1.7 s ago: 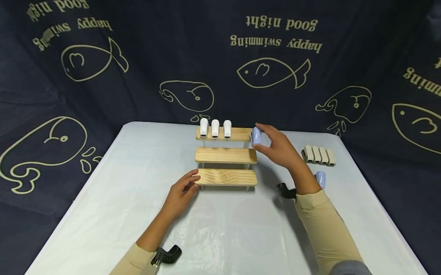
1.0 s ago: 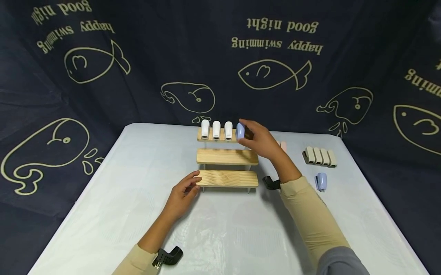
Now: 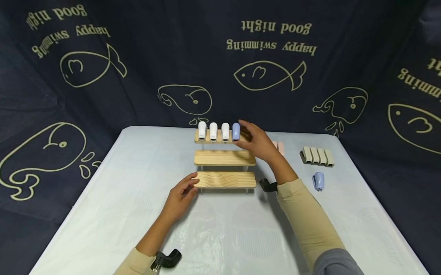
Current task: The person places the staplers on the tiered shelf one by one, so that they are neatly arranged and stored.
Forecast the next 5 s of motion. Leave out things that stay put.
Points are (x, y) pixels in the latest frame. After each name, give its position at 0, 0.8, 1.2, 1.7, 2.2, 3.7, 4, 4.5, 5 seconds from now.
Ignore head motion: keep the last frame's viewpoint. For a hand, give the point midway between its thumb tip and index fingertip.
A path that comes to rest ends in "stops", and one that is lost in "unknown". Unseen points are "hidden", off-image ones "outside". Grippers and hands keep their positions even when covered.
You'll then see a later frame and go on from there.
blue mini stapler: (318, 181) (318, 181) (318, 181) (319, 181) (319, 181) (314, 181) (307, 178) (293, 176) (283, 178)
right hand: (237, 131) (291, 157) (317, 172) (319, 178) (319, 181) (316, 181) (309, 177) (293, 176) (283, 178)

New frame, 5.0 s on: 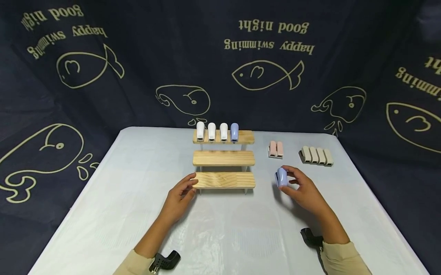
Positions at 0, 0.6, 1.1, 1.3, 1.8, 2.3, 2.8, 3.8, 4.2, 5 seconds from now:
blue mini stapler: (281, 178) (269, 164) (256, 144) (253, 140) (245, 132) stops
right hand: (282, 178) (269, 165) (257, 145) (254, 139) (246, 131) (244, 131) (258, 135) (280, 148) stops

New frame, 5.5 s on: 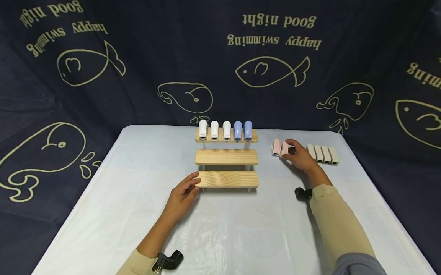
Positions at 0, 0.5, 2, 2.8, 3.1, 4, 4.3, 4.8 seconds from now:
pink mini stapler: (285, 149) (285, 149) (243, 155) (214, 157) (207, 156) (203, 153) stops
right hand: (285, 148) (286, 148) (243, 154) (212, 157) (206, 156) stops

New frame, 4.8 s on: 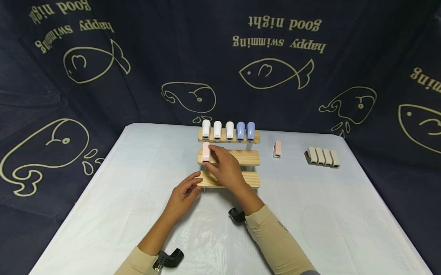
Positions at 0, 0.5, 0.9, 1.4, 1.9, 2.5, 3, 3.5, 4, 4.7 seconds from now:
right hand: (206, 156) (209, 159) (229, 165) (263, 159) (278, 149) (279, 148) (278, 147) (277, 148) stops

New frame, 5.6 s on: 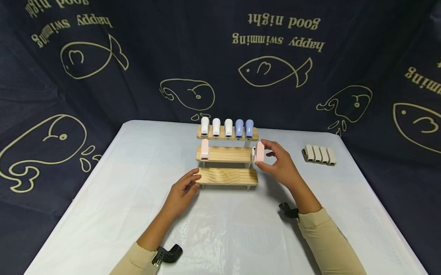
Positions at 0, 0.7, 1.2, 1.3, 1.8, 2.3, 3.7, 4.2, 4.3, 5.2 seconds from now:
pink mini stapler: (259, 153) (235, 154) (219, 154) (218, 153) (216, 152) stops
right hand: (259, 152) (234, 153) (218, 153) (216, 152) (215, 152) (215, 152) (216, 152) (217, 152) (219, 153) (295, 153)

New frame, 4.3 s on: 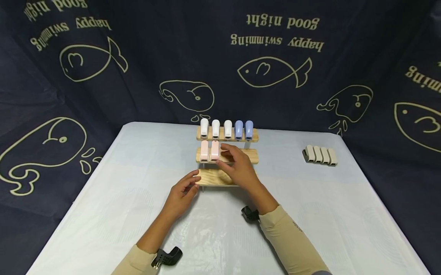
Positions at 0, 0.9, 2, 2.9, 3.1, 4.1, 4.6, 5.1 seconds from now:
right hand: (219, 154) (296, 154) (330, 155) stops

